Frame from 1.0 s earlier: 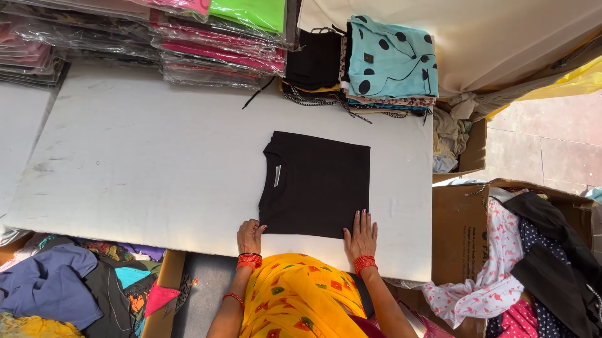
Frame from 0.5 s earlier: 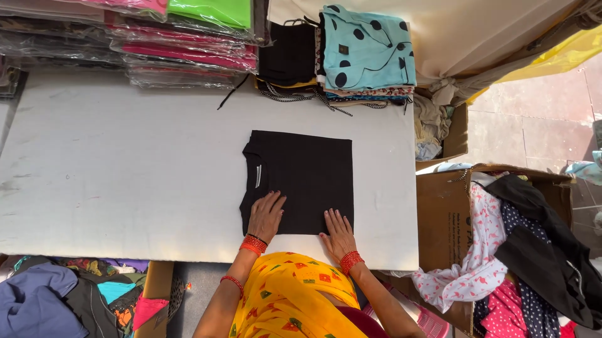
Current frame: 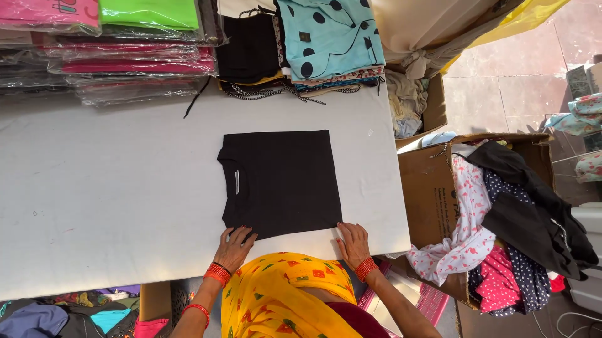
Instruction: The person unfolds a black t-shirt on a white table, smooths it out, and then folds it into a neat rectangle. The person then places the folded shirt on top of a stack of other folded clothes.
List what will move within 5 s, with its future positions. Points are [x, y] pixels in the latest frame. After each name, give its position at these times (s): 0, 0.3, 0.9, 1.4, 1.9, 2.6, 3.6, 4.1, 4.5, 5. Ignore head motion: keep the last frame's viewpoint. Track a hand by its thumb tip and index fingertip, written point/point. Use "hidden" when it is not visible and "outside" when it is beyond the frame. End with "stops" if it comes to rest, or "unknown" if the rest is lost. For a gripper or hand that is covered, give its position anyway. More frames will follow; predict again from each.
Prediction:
left hand: [245, 246]/[254, 233] [242, 242]/[249, 235] [245, 246]/[247, 241] [282, 183]/[283, 166] [237, 142]/[231, 128] [225, 145]/[223, 151] [272, 173]/[269, 156] [257, 172]/[252, 154] [263, 168]/[256, 151] [294, 211]/[292, 191]
right hand: [337, 239]/[337, 223] [337, 227]/[340, 219] [343, 228]/[341, 217] [282, 185]/[286, 166] [314, 141]/[327, 125] [316, 140]/[329, 125] [278, 168]/[286, 149] [321, 206]/[337, 189] [325, 209]/[339, 191] [301, 199]/[309, 178]

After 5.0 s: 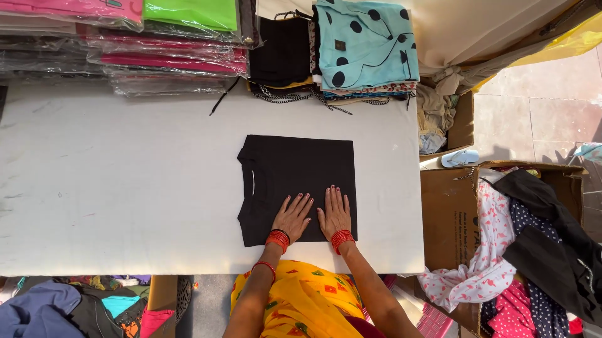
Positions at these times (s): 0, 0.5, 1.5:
left hand: [311, 221]/[311, 200] [257, 223]/[253, 205] [265, 219]/[263, 201]
right hand: [319, 210]/[330, 190] [344, 215]/[360, 199] [352, 203]/[367, 186]

